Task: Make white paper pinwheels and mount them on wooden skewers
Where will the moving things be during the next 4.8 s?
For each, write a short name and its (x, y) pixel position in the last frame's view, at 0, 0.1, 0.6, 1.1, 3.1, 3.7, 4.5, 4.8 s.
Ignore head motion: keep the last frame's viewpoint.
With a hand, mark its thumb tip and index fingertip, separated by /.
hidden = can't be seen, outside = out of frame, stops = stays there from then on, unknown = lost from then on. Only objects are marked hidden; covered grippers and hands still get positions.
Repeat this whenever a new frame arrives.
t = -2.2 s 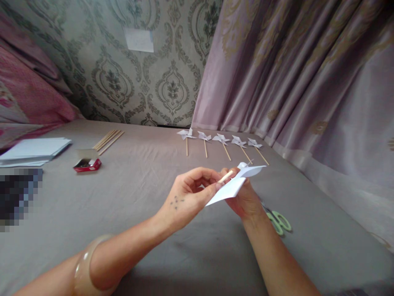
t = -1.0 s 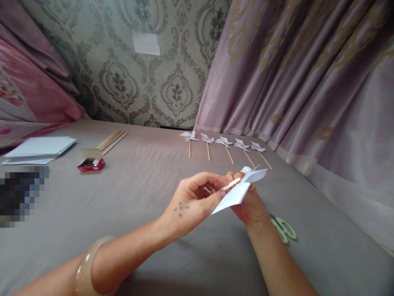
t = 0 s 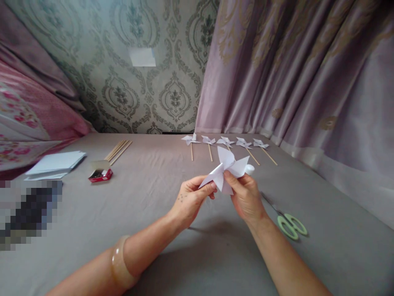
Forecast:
white paper pinwheel on wooden skewer: (225, 170) (224, 171) (223, 169) (221, 169) (222, 168) (228, 169) (212, 161) (187, 149)
left hand: (219, 185)/(218, 189) (219, 185)/(217, 190) (219, 184)/(217, 188) (218, 184)/(215, 187) (221, 188)/(218, 185) (223, 191)/(221, 186) (200, 212)/(199, 213) (179, 195)/(181, 196)

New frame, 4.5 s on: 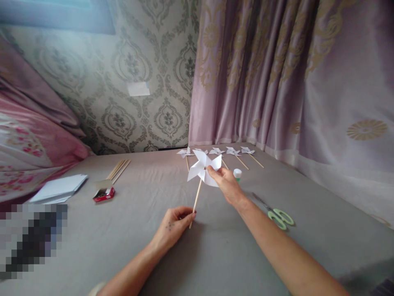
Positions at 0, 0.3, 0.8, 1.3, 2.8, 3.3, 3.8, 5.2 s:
white paper pinwheel on wooden skewer: (204, 169) (183, 161) (181, 161) (183, 162) (189, 163) (185, 163) (156, 162) (282, 148)
left hand: (199, 214)/(199, 217) (180, 202)/(181, 204) (177, 201)/(180, 203) (180, 202)/(183, 204) (183, 204)/(185, 206) (183, 204)/(185, 206) (184, 202)/(184, 203) (186, 206)/(186, 209)
right hand: (208, 166)/(205, 167) (203, 159)/(199, 145) (196, 187)/(185, 186) (199, 176)/(191, 170) (199, 208)/(187, 205) (199, 217)/(193, 224) (182, 209)/(183, 211) (294, 190)/(293, 193)

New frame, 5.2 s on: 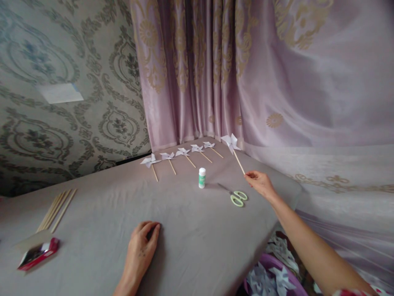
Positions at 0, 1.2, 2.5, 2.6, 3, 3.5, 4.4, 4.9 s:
white paper pinwheel on wooden skewer: (231, 144) (229, 151) (229, 153) (229, 154) (229, 153) (229, 153) (225, 153) (225, 153)
right hand: (244, 176)/(244, 177) (244, 171)/(242, 172) (243, 169)/(246, 167) (244, 169)/(246, 167) (246, 168)/(246, 169) (247, 168)/(245, 170) (244, 167)/(242, 168) (244, 166)/(244, 168)

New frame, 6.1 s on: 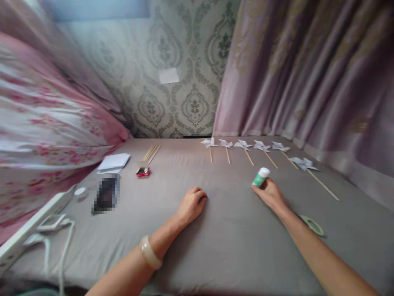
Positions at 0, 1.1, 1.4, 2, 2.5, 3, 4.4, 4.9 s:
green and white glue stick: (260, 178) (157, 165) stops
left hand: (204, 199)/(208, 199) (170, 191)/(171, 190) (170, 191)/(171, 190) (170, 191)/(169, 189) (173, 191)/(171, 193) (134, 176)/(136, 180) (148, 204)/(149, 206) unknown
right hand: (252, 186)/(255, 184) (157, 173)/(159, 170) (156, 172)/(158, 170) (167, 174)/(164, 170) (212, 206)/(211, 201) (215, 218)/(212, 212) (216, 213)/(209, 208) (217, 214)/(211, 211)

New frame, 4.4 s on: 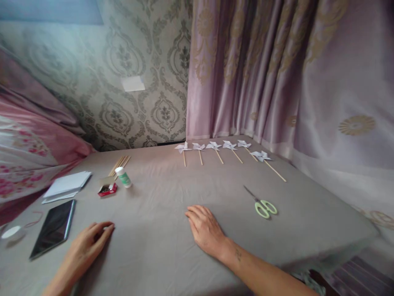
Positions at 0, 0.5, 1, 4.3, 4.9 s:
white square paper sheet: hidden hidden hidden (74, 183) (35, 184)

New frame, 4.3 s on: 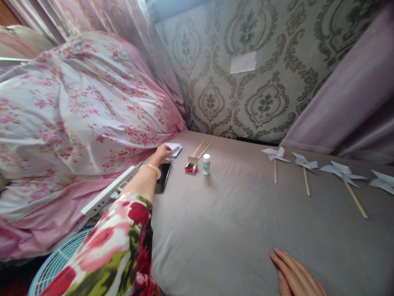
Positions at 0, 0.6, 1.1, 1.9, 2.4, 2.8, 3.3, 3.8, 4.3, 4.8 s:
white square paper sheet: (172, 148) (159, 143) (203, 170) (262, 211) (294, 212) (296, 206) (296, 209) (296, 206) (278, 188) (270, 183)
left hand: (172, 151)/(172, 152) (152, 147)/(153, 149) (190, 186)/(187, 175) (248, 202)/(244, 205) (266, 209)/(268, 208) (278, 202)/(271, 198) (288, 222)/(293, 208) (295, 221)/(287, 215) (279, 206)/(272, 201) (275, 201)/(266, 196)

